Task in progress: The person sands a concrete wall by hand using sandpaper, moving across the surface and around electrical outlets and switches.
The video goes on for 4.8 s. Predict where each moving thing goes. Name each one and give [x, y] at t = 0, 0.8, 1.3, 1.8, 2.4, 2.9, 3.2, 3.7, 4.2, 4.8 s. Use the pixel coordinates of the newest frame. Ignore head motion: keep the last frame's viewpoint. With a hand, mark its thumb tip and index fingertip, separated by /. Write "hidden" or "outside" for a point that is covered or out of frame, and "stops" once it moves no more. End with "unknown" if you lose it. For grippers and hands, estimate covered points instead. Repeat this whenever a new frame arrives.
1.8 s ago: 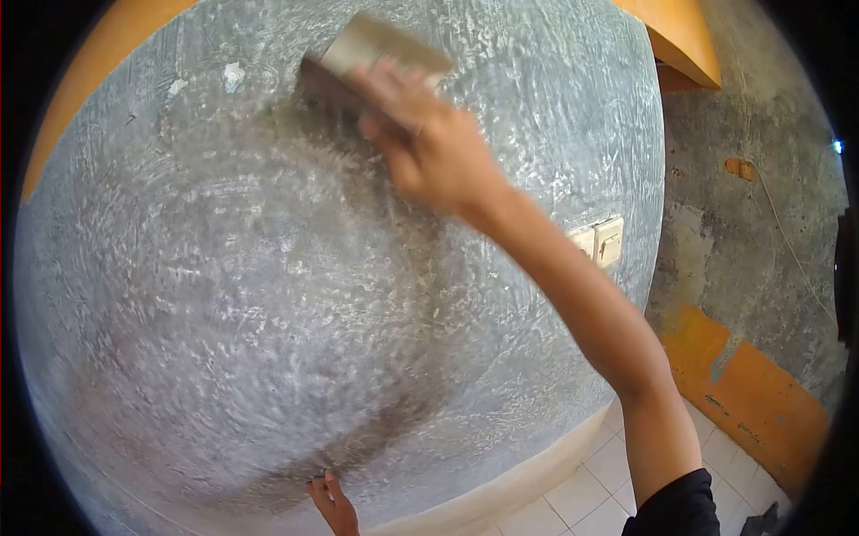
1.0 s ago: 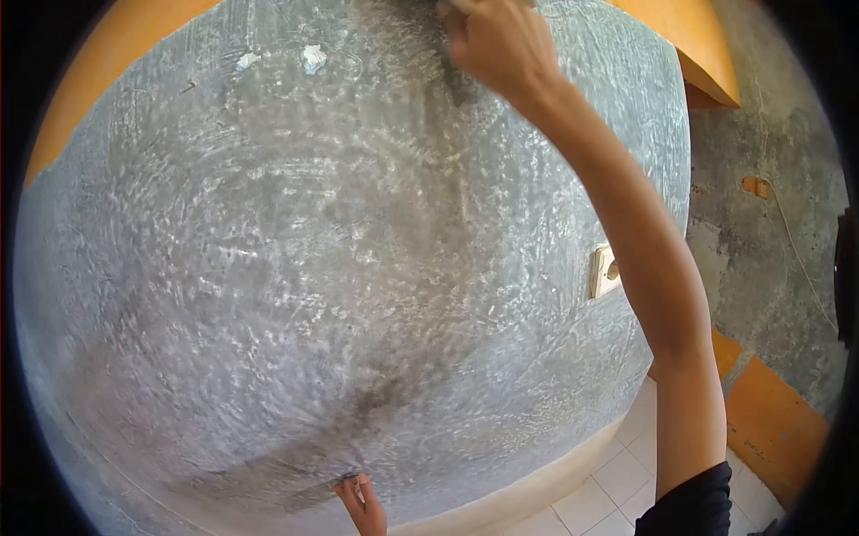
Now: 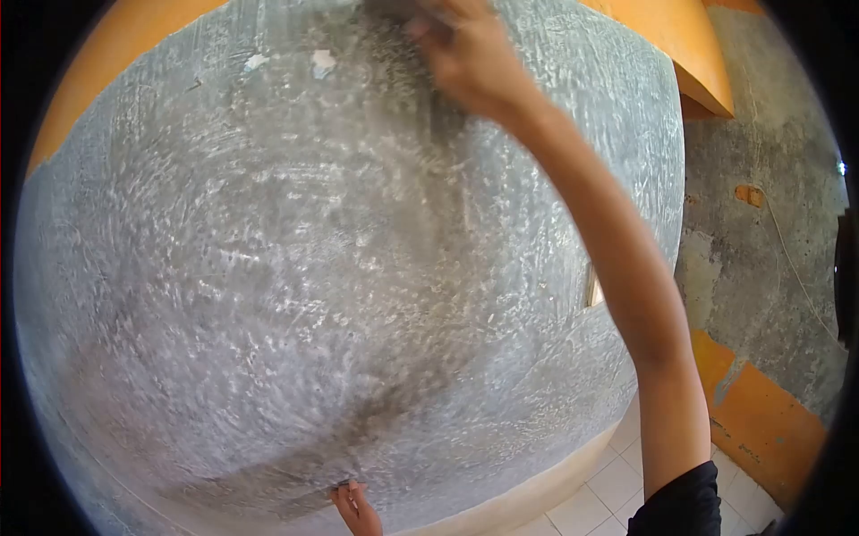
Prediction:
folded sandpaper sheet: [416, 7] outside outside [267, 23] outside outside outside outside outside outside
left hand: [353, 487]/[348, 481] [357, 486]/[350, 480] [350, 490]/[346, 482] [353, 488]/[348, 481] [363, 494]/[354, 482] [362, 494]/[354, 483] [362, 494]/[353, 484] [367, 500]/[361, 491] [385, 496]/[380, 486] [408, 503]/[368, 493]
right hand: [413, 29]/[397, 11] [466, 9]/outside [542, 1]/[547, 6] [278, 56]/[279, 48] outside outside outside outside outside outside

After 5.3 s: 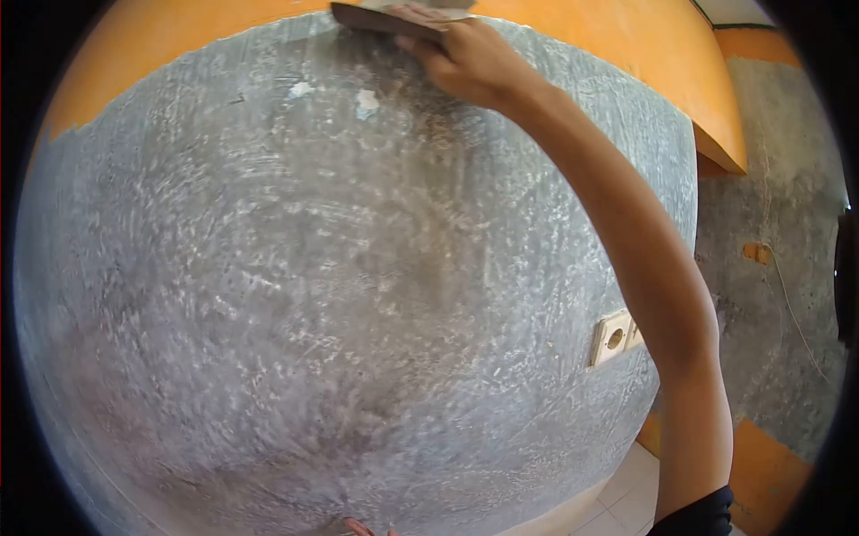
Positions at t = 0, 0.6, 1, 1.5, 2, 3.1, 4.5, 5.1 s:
folded sandpaper sheet: [399, 15] [552, 59] [667, 121] [676, 166] [697, 158] hidden [658, 134] [652, 104]
left hand: outside/[351, 523] outside/[335, 532] [451, 529]/[407, 522] [522, 506]/[484, 503] [536, 471]/[491, 479] unknown
right hand: [407, 43]/[387, 19] [558, 93]/[550, 61] [655, 148]/[653, 120] [676, 191]/[676, 167] [692, 173]/[691, 157] [663, 136]/[651, 115] [651, 137]/[646, 114] [648, 124]/[643, 104]

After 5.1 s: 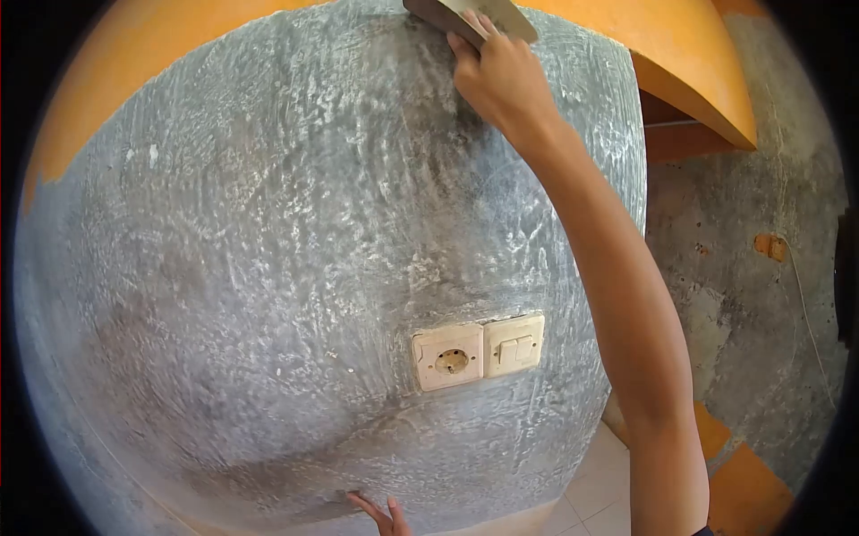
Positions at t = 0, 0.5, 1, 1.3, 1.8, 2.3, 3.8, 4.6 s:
folded sandpaper sheet: [471, 17] [507, 112] [610, 154] [562, 453] [577, 425] hidden hidden [616, 331]
right hand: [462, 46]/[467, 24] [505, 151]/[496, 118] [592, 178]/[596, 151] [549, 469]/[558, 448] [561, 439]/[571, 419] unknown

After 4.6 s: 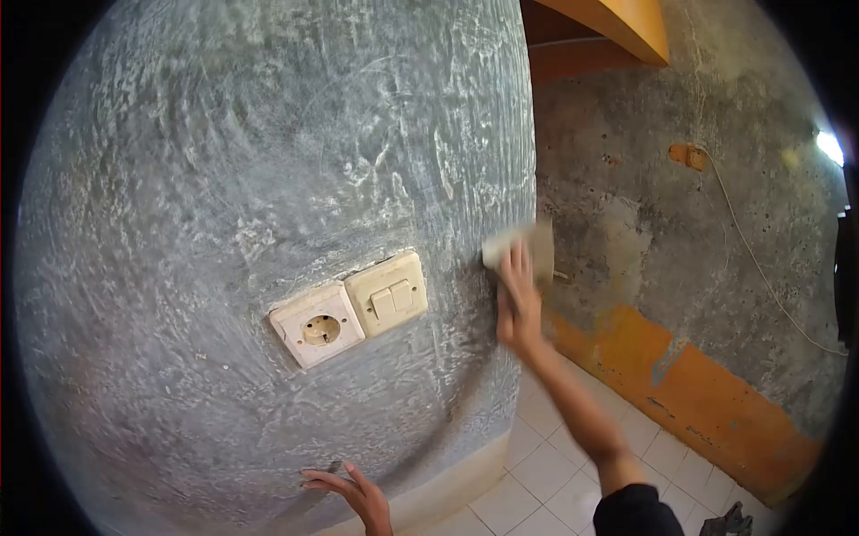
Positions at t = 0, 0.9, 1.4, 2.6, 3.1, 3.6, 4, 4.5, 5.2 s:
folded sandpaper sheet: [518, 255] [475, 422] [477, 238] [502, 233] [489, 78] [462, 405] [475, 23] [469, 406] [452, 67]
left hand: [344, 462]/[304, 472] [345, 455]/[307, 473] [339, 460]/[305, 473] [338, 461]/[304, 473] [342, 482]/[299, 494] [267, 492]/[227, 481] [268, 476]/[235, 469] [271, 478]/[243, 465] [273, 480]/[246, 465]
right hand: [503, 287]/[505, 253] [465, 443]/[466, 416] [465, 283]/[462, 243] [491, 273]/[483, 235] [471, 113]/[461, 71] [443, 424]/[447, 403] [454, 54]/[463, 17] [451, 422]/[453, 404] [434, 89]/[437, 50]

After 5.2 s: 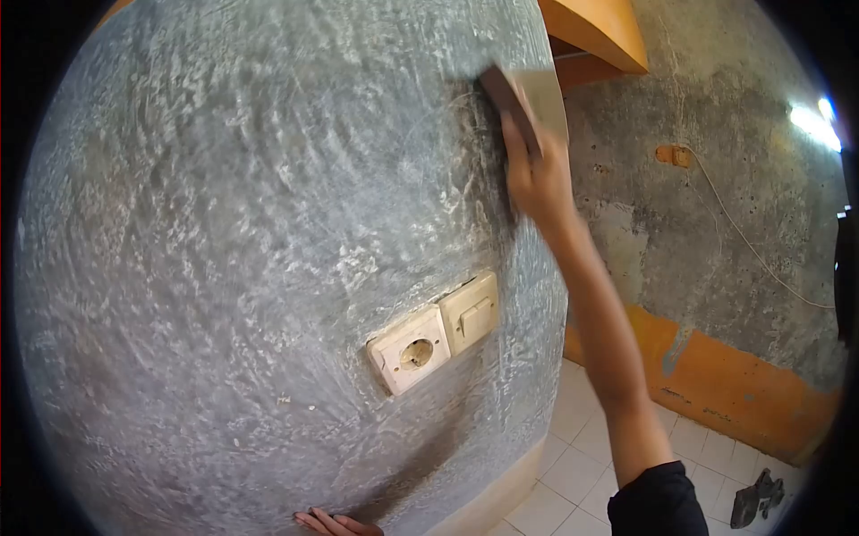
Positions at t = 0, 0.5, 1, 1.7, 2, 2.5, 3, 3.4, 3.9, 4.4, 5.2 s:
folded sandpaper sheet: [523, 107] [551, 327] [544, 318] [566, 296] [491, 459] [532, 404] [571, 347] [514, 434] [532, 436] [543, 438] [531, 443]
left hand: [344, 518]/[312, 508] [345, 520]/[314, 508] [345, 520]/[314, 509] [335, 525]/[305, 524] stops
right hand: [509, 126]/[508, 90] [532, 345]/[537, 318] [525, 341]/[526, 313] [546, 317]/[555, 289] [479, 476]/[480, 451] [517, 418]/[522, 399] [559, 358]/[554, 351] [497, 445]/[505, 428] [531, 435]/[527, 430] [545, 432]/[534, 432] [530, 436]/[529, 438]

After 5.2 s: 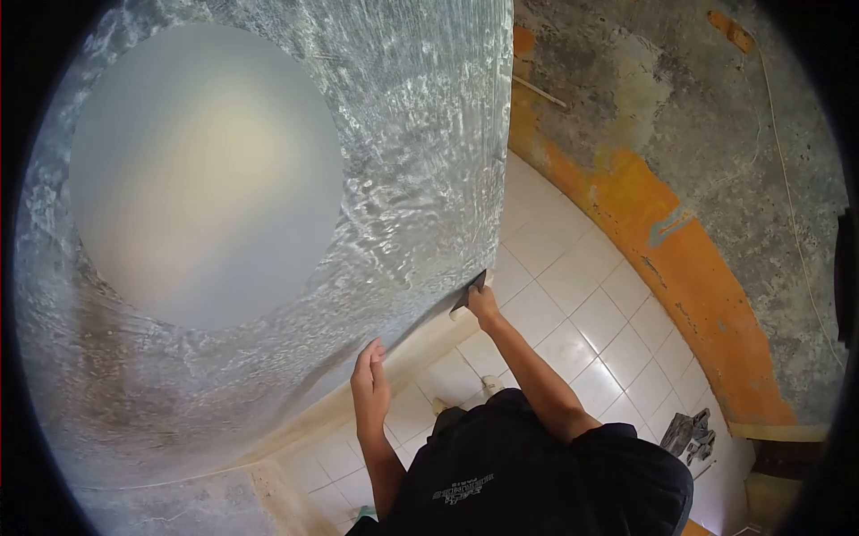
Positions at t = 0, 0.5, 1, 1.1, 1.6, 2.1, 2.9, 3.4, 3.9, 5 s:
folded sandpaper sheet: [470, 291] [483, 286] [487, 290] [483, 287] [487, 281] [484, 280] [471, 293] [453, 305] [448, 311] [424, 335]
left hand: [374, 355]/[376, 342] [377, 356]/[374, 341] [373, 366]/[369, 349] [374, 364]/[371, 348] [373, 360]/[370, 345] [348, 352]/[350, 341] [369, 344]/[371, 333] [380, 346]/[380, 335] [378, 354]/[377, 340] [359, 373]/[357, 360]
right hand: [469, 282]/[469, 282] [465, 292]/[477, 283] [471, 295]/[482, 283] [472, 293]/[487, 280] [470, 293]/[488, 276] [474, 291]/[479, 281] [462, 299]/[464, 293] [453, 303]/[455, 302] [447, 316]/[448, 311] [423, 328]/[425, 326]

